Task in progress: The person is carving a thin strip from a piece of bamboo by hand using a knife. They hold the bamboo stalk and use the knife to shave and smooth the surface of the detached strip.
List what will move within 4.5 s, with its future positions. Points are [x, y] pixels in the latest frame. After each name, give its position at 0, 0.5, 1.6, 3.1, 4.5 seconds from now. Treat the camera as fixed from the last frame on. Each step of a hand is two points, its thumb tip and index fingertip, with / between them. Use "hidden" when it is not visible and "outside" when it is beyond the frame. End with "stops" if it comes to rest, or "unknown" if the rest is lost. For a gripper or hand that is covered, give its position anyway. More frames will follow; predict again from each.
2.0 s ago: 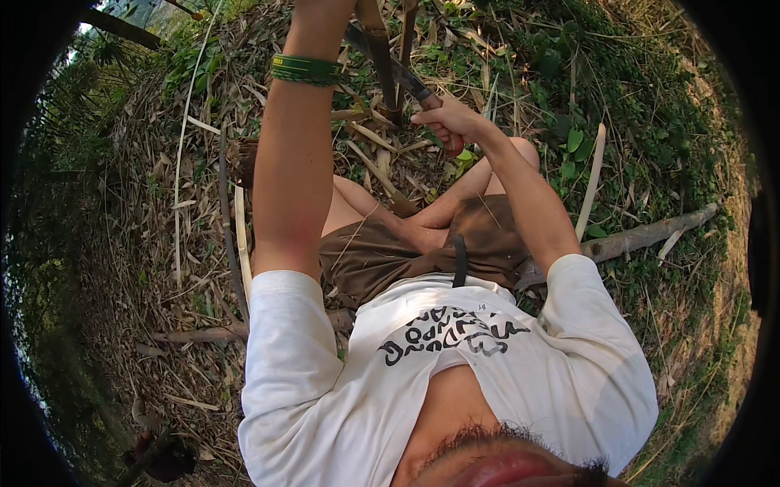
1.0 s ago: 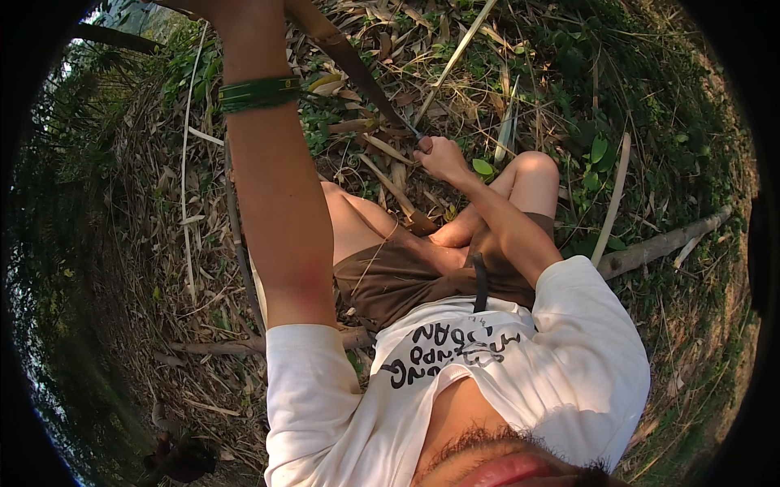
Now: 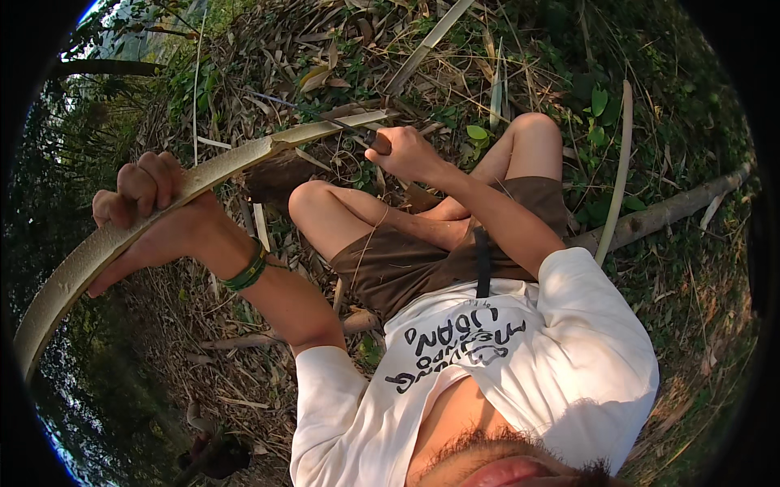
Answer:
long knife with reddish handle: [335, 123] [383, 115] [370, 122] [313, 115] [385, 105]
wide split bamboo strip: [207, 174] [213, 137] [192, 157] [208, 149] [150, 232]
left hand: [101, 303]/[133, 218] [83, 248]/[129, 168] [83, 266]/[123, 189] [91, 267]/[146, 178] unknown
right hand: [371, 154]/[388, 153] [422, 151]/[429, 152] [419, 156]/[415, 153] [362, 161]/[384, 178] [419, 152]/[430, 174]

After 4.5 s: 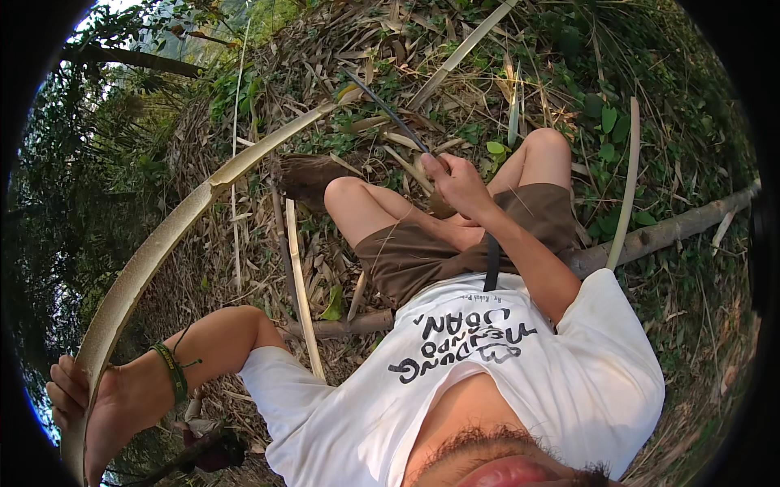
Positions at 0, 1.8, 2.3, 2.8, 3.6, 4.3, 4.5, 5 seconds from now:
long knife with reddish handle: [396, 118] [272, 232] [315, 159] [285, 175] [300, 194] [330, 157] [288, 190] [319, 182]
wide split bamboo strip: [195, 203] [257, 242] [251, 220] [243, 222] [256, 240] stops
right hand: [425, 157]/[436, 178] [330, 207]/[365, 209] [352, 169]/[380, 177] [319, 189]/[350, 195] [346, 199]/[372, 196] [365, 168]/[388, 172] [329, 201]/[362, 203] [359, 185]/[381, 186]

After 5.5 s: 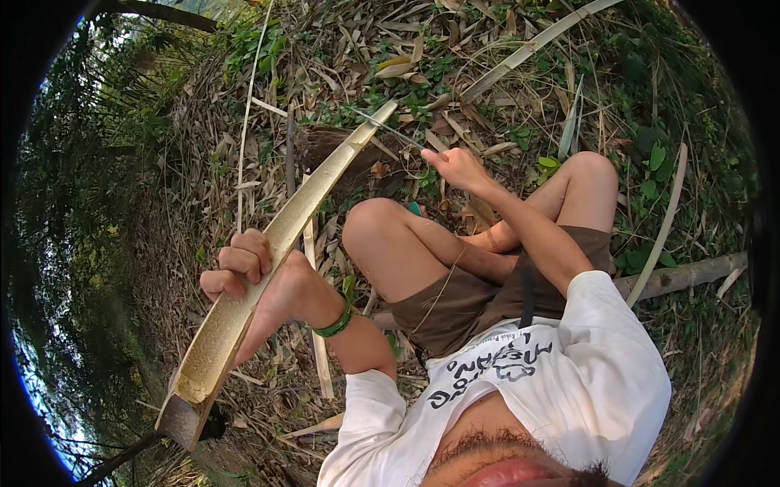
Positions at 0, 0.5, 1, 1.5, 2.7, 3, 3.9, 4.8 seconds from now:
long knife with reddish handle: [396, 134] [313, 190] [368, 142] [358, 156] [403, 128] [406, 126] [352, 171] [460, 153]
wide split bamboo strip: [283, 231] [285, 225] [299, 240] [297, 253] [349, 244] [348, 247] [305, 259] [251, 182]
left hand: [227, 380]/[236, 289] [224, 369]/[243, 277] [250, 378]/[263, 289] [260, 384]/[267, 298] [376, 289]/[337, 311] [374, 285]/[339, 311] [265, 381]/[277, 307] [152, 304]/[199, 208]
right hand: [424, 154]/[451, 177] [377, 206]/[418, 212] [405, 164]/[435, 175] [403, 182]/[434, 188] [433, 120]/[470, 114] [436, 128]/[479, 123] [403, 172]/[440, 170] [494, 184]/[510, 214]

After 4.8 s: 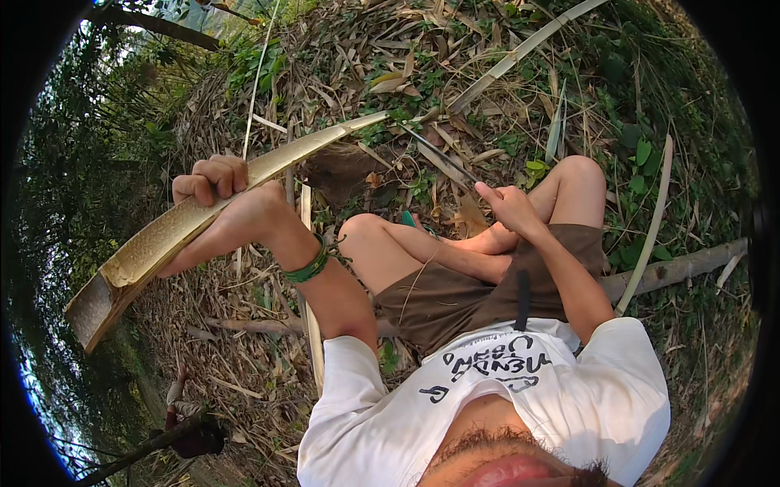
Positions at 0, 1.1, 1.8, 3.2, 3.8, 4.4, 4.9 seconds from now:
long knife with reddish handle: [446, 159] [456, 147] [439, 133] [421, 138] [249, 143] [366, 125] [410, 131]
wide split bamboo strip: [250, 177] [156, 183] [225, 171] [175, 188] [181, 162] [199, 157] [201, 122]
right hand: [480, 186]/[498, 215] [474, 180]/[480, 209] [444, 140]/[460, 163] [431, 154]/[442, 180] [311, 193]/[345, 210] [386, 157]/[404, 178] [418, 150]/[427, 173]

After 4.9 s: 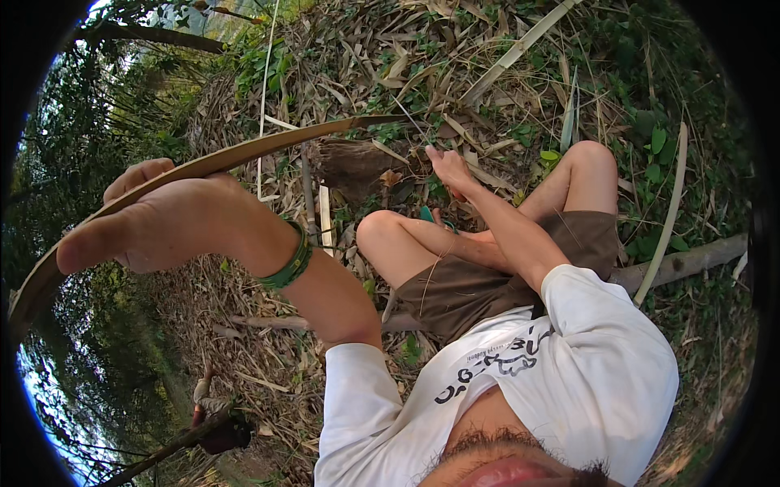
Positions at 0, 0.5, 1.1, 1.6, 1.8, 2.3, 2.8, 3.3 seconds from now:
long knife with reddish handle: [418, 130] [412, 138] [403, 142] [395, 143] [446, 142] [402, 117] outside hidden
wide split bamboo strip: [213, 164] [218, 165] [208, 158] [204, 166] [219, 129] [216, 131] [357, 19] outside
left hand: [70, 283]/[133, 198] [43, 242]/[80, 201] [49, 246]/[55, 234] [45, 243]/[54, 233] [55, 187]/[62, 182] [34, 184]/[56, 160] unknown
right hand: [427, 148]/[439, 170] [430, 163]/[444, 190] [419, 157]/[437, 184] [413, 159]/[432, 182] [449, 155]/[459, 179] [406, 147]/[426, 160] [367, 27]/[389, 26] unknown

